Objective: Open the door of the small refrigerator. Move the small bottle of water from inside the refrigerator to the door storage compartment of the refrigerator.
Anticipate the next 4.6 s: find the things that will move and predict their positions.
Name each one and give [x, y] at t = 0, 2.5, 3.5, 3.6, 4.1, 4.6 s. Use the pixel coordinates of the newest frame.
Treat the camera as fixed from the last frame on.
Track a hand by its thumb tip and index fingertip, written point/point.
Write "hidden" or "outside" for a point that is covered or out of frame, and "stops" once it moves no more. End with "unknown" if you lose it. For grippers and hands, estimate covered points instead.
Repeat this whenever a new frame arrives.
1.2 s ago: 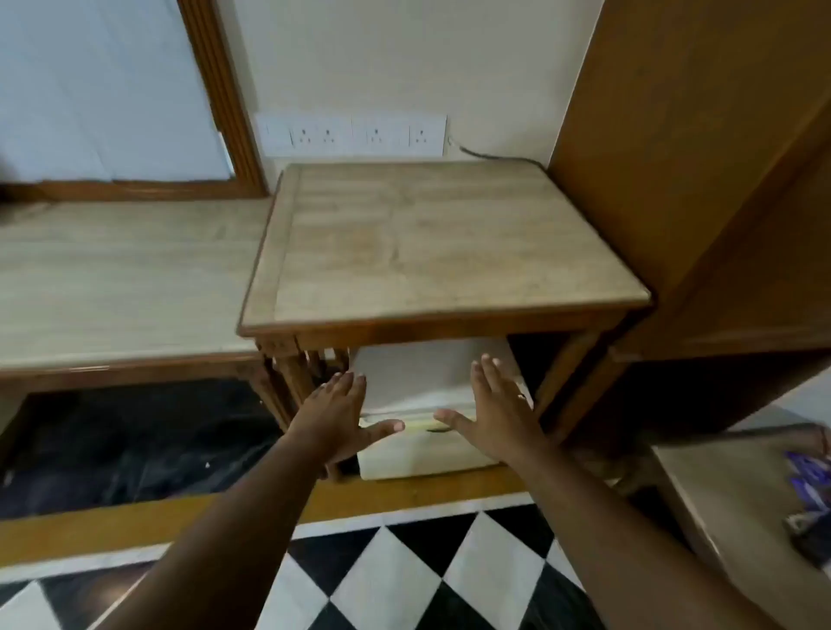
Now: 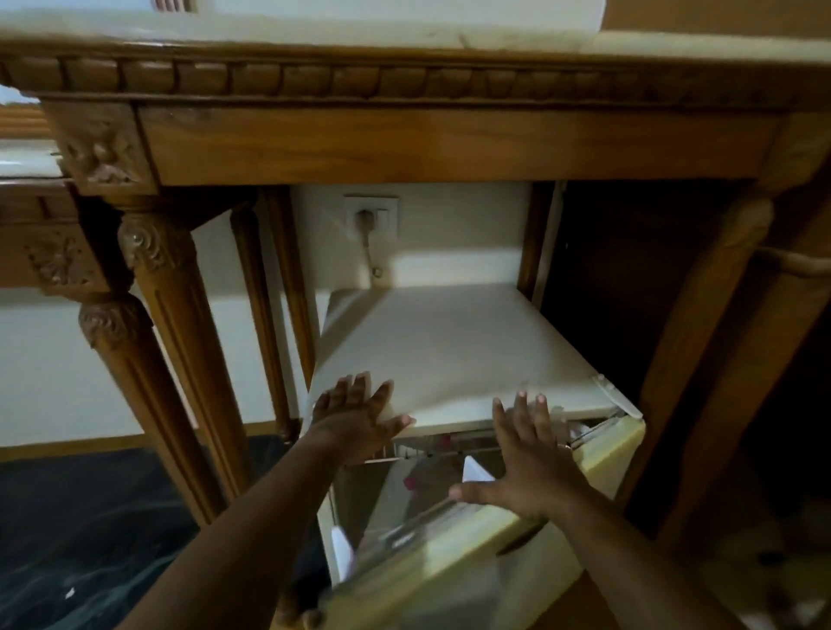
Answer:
small refrigerator door: [487, 552] [759, 619] stops
small water bottle with pink cap: hidden outside [613, 589] [617, 587] [607, 584] [607, 584]
left hand: [407, 418]/[389, 376] [571, 408]/[545, 370] [569, 408]/[544, 370] [568, 408]/[544, 371] [493, 388]/[465, 355] [492, 386]/[468, 352]
right hand: [454, 492]/[502, 394] outside [618, 570]/[654, 561] [620, 575]/[655, 562] [497, 508]/[505, 499] [415, 484]/[413, 477]

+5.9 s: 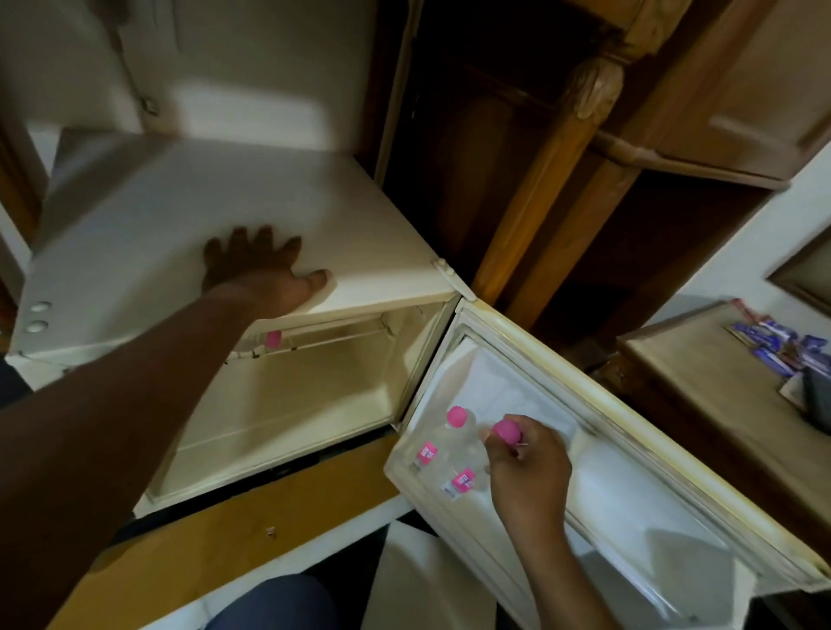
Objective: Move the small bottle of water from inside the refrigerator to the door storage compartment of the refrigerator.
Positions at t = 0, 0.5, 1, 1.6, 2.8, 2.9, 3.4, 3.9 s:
small water bottle with pink cap: [476, 465] [460, 475] [466, 475] stops
small water bottle with pink cap: [253, 343] [253, 343] [253, 343] [253, 343] [394, 429] [434, 451] [488, 491] [486, 506]
left hand: [326, 275]/[296, 235] [327, 274]/[296, 234] [327, 274]/[296, 235] [326, 275]/[295, 236] [373, 287]/[340, 258] [391, 287]/[355, 255] [386, 281]/[352, 247] [388, 282]/[352, 248]
right hand: [489, 427]/[494, 424] [470, 441]/[475, 440] [478, 446]/[479, 451] [403, 394]/[413, 379] [440, 402]/[435, 380] [468, 422]/[463, 401] [488, 444]/[475, 426] [500, 490]/[505, 481]

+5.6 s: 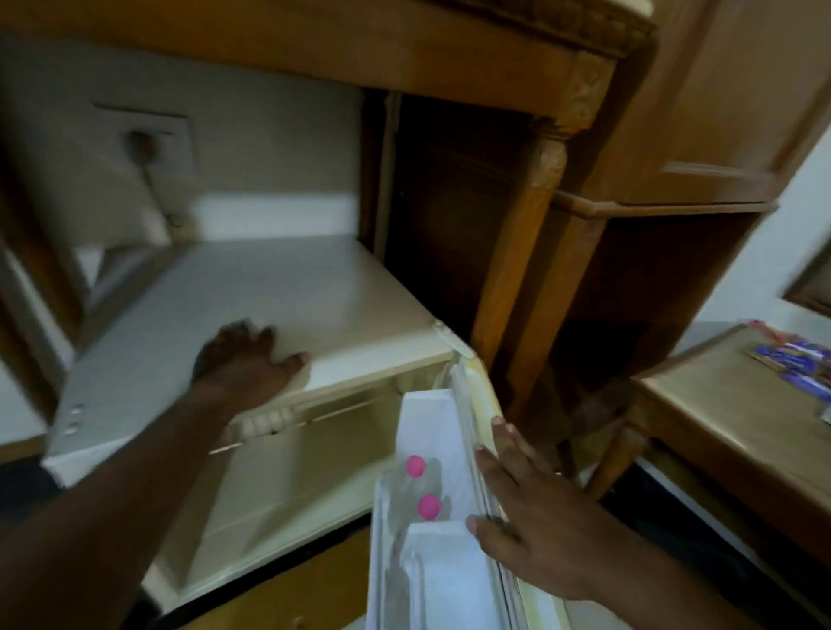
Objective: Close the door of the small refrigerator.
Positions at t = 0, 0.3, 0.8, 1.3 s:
small refrigerator door: [454, 526] [380, 528] [314, 486] [292, 451]
left hand: [308, 353]/[270, 328] [241, 383]/[189, 347] [217, 410]/[175, 367] [180, 398]/[135, 373]
right hand: [467, 516]/[476, 435] [362, 483]/[371, 412] [277, 397]/[302, 348] [264, 395]/[308, 351]

